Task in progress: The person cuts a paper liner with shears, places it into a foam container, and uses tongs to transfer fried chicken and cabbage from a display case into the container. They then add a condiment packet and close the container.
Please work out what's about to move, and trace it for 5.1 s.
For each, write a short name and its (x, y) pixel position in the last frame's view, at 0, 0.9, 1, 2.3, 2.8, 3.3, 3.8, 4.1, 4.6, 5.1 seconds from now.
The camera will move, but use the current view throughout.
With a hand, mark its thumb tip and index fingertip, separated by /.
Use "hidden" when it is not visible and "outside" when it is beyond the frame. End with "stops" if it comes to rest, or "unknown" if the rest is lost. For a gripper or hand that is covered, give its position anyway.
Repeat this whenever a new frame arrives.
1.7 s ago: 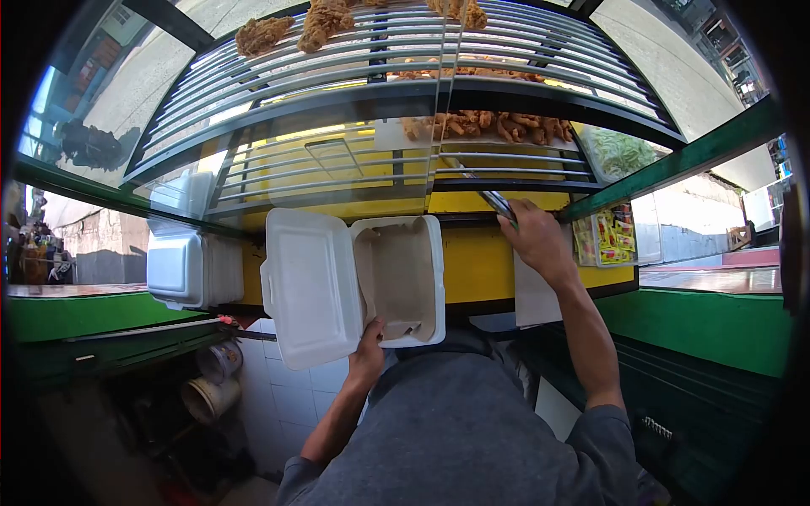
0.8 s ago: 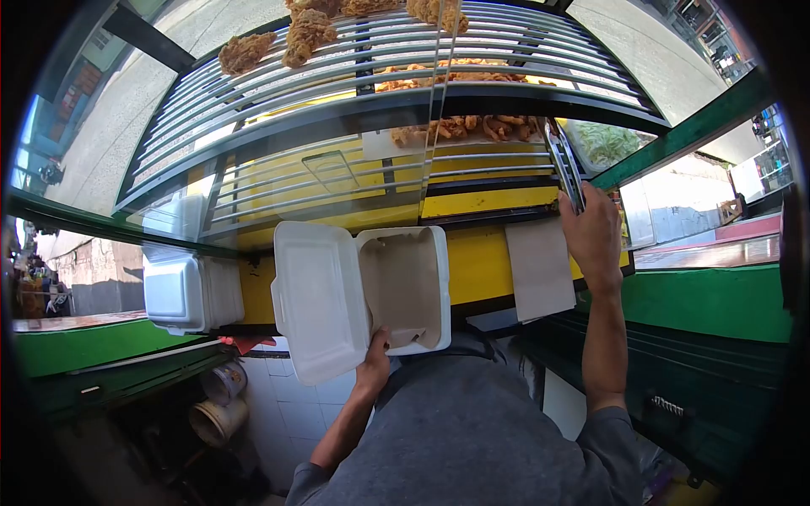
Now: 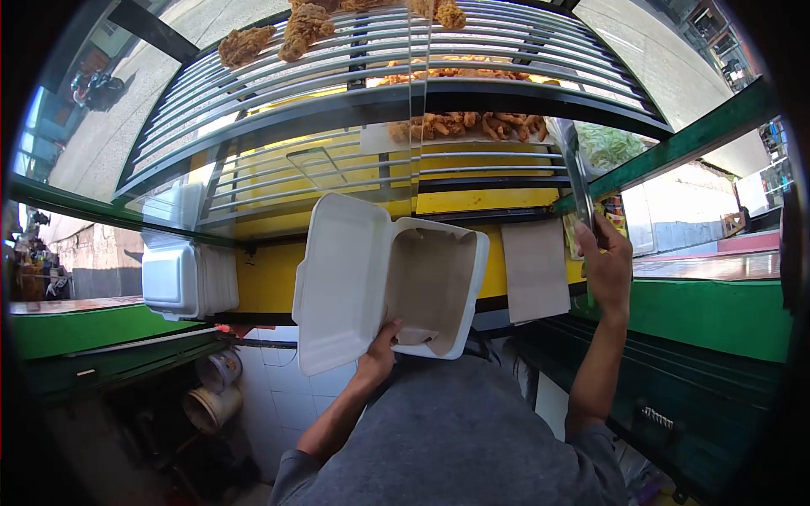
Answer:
white foam clamshell container: (390, 285) (407, 286) (398, 285) (381, 289) (360, 289) (328, 291) (329, 292) (329, 297) (353, 296) (404, 297)
metal tongs: (580, 190) (497, 274) (511, 254) (494, 280) (441, 318) (383, 334) (386, 281) (290, 250) (254, 274) (392, 258)
brown paper liner: (429, 287) (426, 304) (417, 305) (415, 317) (393, 316) (357, 313) (356, 316) (353, 316) (379, 309) (432, 310)
small fried chicken piece: (557, 129) (428, 260) (420, 266) (408, 286) (388, 277) (350, 282) (361, 279) (365, 284) (389, 275) (445, 279)
small fried chicken piece: hidden hidden hidden (416, 253) (396, 259) (359, 264) (364, 265) (372, 270) (394, 258) (453, 259)
sliding glass door panel: (310, 152) (310, 152) (310, 152) (310, 152) (310, 152) (310, 152) (310, 152) (310, 152) (318, 128) (447, 112)
left hand: (397, 321)/(397, 328) (384, 310)/(381, 300) (373, 312)/(378, 307) (365, 317)/(386, 316) (356, 321)/(366, 314) (325, 332)/(332, 316) (306, 315)/(334, 308) (299, 313)/(333, 300) (328, 312)/(364, 297) (376, 312)/(409, 298)
right hand: (577, 229)/(579, 229) (545, 302)/(544, 268) (566, 286)/(567, 254) (537, 314)/(538, 286) (482, 346)/(479, 314) (426, 358)/(425, 330) (439, 329)/(430, 279) (376, 269)/(322, 212) (299, 223)/(276, 207) (482, 211)/(469, 180)

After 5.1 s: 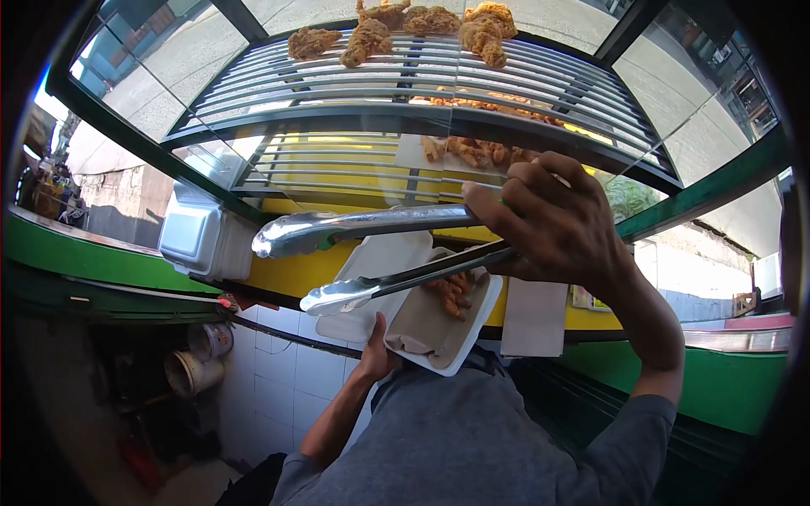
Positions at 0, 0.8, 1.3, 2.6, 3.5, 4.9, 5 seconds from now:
white foam clamshell container: (405, 306) (483, 323) (495, 303) (500, 301) (511, 297) stops
metal tongs: (399, 250) (567, 292) (685, 268) (647, 322) (661, 305) (674, 262) (668, 283)
brown paper liner: (428, 324) (501, 339) (514, 330) (535, 323) (545, 314) stops
small fried chicken piece: (447, 297) (516, 314) (523, 301) (532, 296) (543, 289) stops
small fried chicken piece: (458, 281) (517, 284) (534, 285) (539, 277) (549, 270) stops
pale green cabbage pieces: hidden hidden hidden (519, 344) (534, 334) stops
sliding glass door panel: (475, 139) (561, 173) (566, 165) stops
left hand: (375, 312)/(409, 309) (454, 326)/(480, 319) (471, 319)/(494, 311) (492, 337)/(501, 332) (512, 336)/(518, 350) (510, 336)/(510, 349) (512, 337)/(511, 352)
right hand: (486, 228)/(477, 195) (623, 289)/(644, 256) (672, 310)/(689, 290) (675, 355)/(682, 320) (687, 339)/(692, 312) (692, 299)/(697, 275) (691, 322)/(698, 296)

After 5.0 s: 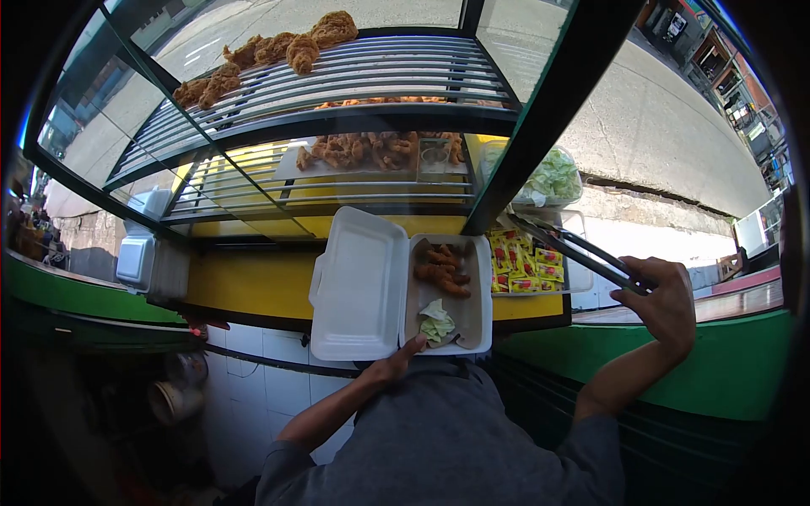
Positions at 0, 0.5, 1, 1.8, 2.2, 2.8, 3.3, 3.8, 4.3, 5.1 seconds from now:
metal tongs: (576, 250) (538, 320) (565, 222) (568, 268) (536, 247) (542, 298) (571, 212) (539, 320) (568, 209) (588, 231)
left hand: (414, 333)/(419, 349) (418, 334)/(426, 337) (416, 334)/(424, 337) (411, 330)/(422, 333) (401, 333)/(417, 339) (404, 326)/(427, 325) (406, 330)/(420, 329) (411, 326)/(431, 328) stops
right hand: (620, 294)/(625, 260) (593, 349)/(591, 307) (597, 257)/(598, 228) (609, 315)/(616, 278) (572, 269)/(566, 251) (596, 333)/(597, 289) (602, 244)/(605, 225) (597, 346)/(595, 307) (600, 242)/(603, 224) (625, 280)/(634, 242)

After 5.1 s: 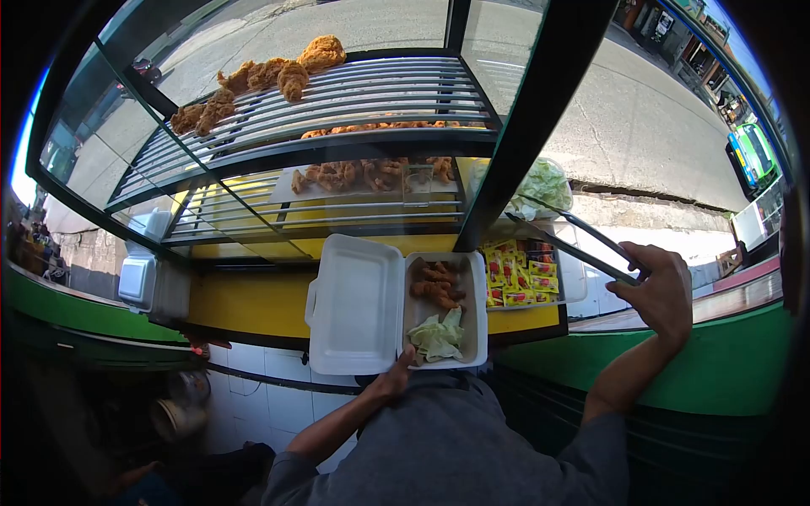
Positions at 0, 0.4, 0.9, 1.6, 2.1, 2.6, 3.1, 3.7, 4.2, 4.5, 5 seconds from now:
metal tongs: (577, 243) (569, 223) (564, 262) (559, 214) (560, 209) (535, 315) (559, 216) (553, 206) (584, 237) (534, 311) (587, 199)
right hand: (615, 288)/(624, 250) (602, 255)/(605, 231) (605, 302)/(608, 262) (598, 238)/(600, 208) (601, 233)/(598, 214) (590, 334)/(581, 294) (588, 246)/(597, 221) (591, 233)/(593, 208) (629, 271)/(631, 243) (587, 332)/(581, 291) (621, 236)/(626, 206)

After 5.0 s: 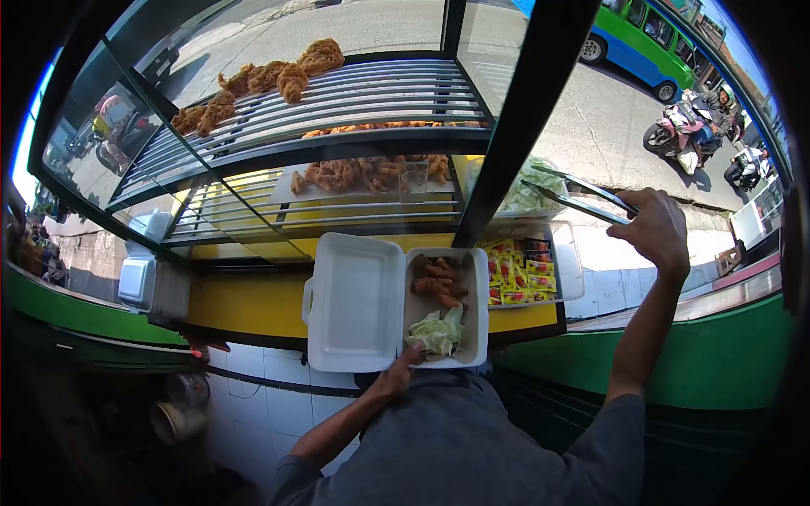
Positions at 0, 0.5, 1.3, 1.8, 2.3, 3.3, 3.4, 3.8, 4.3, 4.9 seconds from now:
white foam clamshell container: (402, 305) (401, 304) (403, 307) (404, 306) (407, 306) (365, 313) (360, 313) (337, 313) (309, 312) (267, 315)
metal tongs: (582, 196) (566, 197) (589, 229) (582, 208) (579, 275) (475, 323) (471, 309) (430, 144) (348, 160) (252, 256)
brown paper liner: (449, 309) (450, 307) (450, 309) (451, 308) (452, 308) (413, 307) (407, 306) (381, 307) (348, 308) (303, 308)
small fried chicken piece: (435, 288) (436, 289) (435, 289) (438, 289) (441, 289) (398, 291) (392, 291) (368, 292) (339, 293) (295, 299)
small fried chicken piece: (438, 269) (439, 270) (438, 271) (440, 271) (443, 271) (401, 271) (395, 271) (371, 271) (342, 272) (297, 272)
pale green cabbage pieces: (434, 334) (436, 334) (437, 334) (437, 334) (441, 334) (402, 335) (398, 335) (374, 333) (345, 331) (299, 331)
pale green cabbage leaves: hidden hidden hidden (534, 183) (483, 254) (398, 317) (398, 322) (375, 321) (346, 319) (300, 320)
sliding glass door panel: (348, 164) (348, 164) (348, 164) (348, 164) (348, 164) (348, 164) (348, 164) (348, 164) (351, 144) (264, 175)
left hand: (416, 344)/(423, 348) (404, 338)/(426, 340) (406, 343)/(422, 338) (406, 342)/(424, 338) (412, 344)/(421, 344) (360, 344)/(387, 326) (358, 346)/(380, 328) unknown
right hand: (617, 232)/(621, 203) (609, 223)/(603, 194) (627, 266)/(632, 232) (611, 239)/(616, 214) (622, 308)/(624, 275) (518, 338)/(512, 307) (511, 327)/(508, 293) (401, 263)/(437, 194) (335, 240)/(347, 187) (258, 286)/(252, 238)

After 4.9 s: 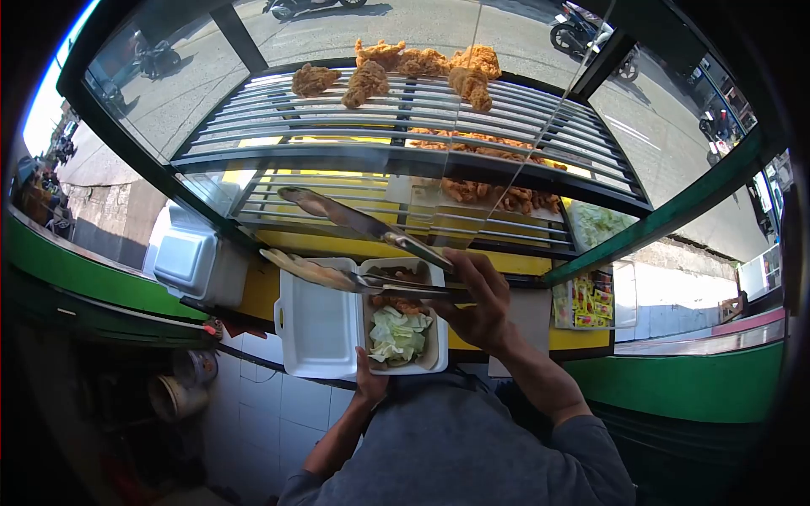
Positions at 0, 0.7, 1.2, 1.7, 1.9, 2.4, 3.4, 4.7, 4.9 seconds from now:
white foam clamshell container: (361, 318) (355, 314) (329, 321) (310, 318) (320, 314) (370, 318) (390, 324) (402, 324) (408, 320)
metal tongs: (373, 256) (489, 273) (502, 262) (502, 262) (502, 262) (502, 262) (502, 262) hidden hidden
brown paper liner: (405, 314) (396, 316) (369, 318) (347, 316) (359, 315) (409, 322) (431, 328) (422, 322) (424, 320)
small fried chicken piece: (396, 304) (389, 302) (360, 306) (342, 305) (354, 303) (406, 309) (427, 313) (417, 312) (418, 311)
small fried chicken piece: (402, 276) (395, 283) (363, 287) (347, 286) (360, 284) (414, 291) (433, 295) (422, 297) (421, 296)
pale green cabbage pieces: (397, 336) (387, 337) (363, 340) (340, 340) (352, 338) (401, 344) (423, 349) (412, 345) (420, 341)
pale green cabbage leaves: (400, 325) (391, 328) (365, 330) (344, 329) (356, 329) (405, 335) (427, 339) (413, 334) (418, 332)
sliding glass door panel: (411, 171) (392, 176) (392, 176) (392, 179) (402, 182) (495, 193) (474, 190) stops
left hand: (353, 346)/(377, 327) (341, 341)/(369, 325) (321, 351)/(342, 334) (297, 343)/(328, 331) (305, 340)/(336, 328) (354, 346)/(381, 333) (380, 353)/(402, 341) (411, 385)/(389, 349) (416, 386)/(373, 317)
right hand: (425, 300)/(447, 250) (491, 287)/(518, 259) (465, 283)/(472, 263) (410, 228)/(449, 207) (411, 217)/(440, 193) (530, 230)/(573, 218) (572, 293)/(579, 283) (452, 331)/(455, 330) (456, 330)/(458, 327)

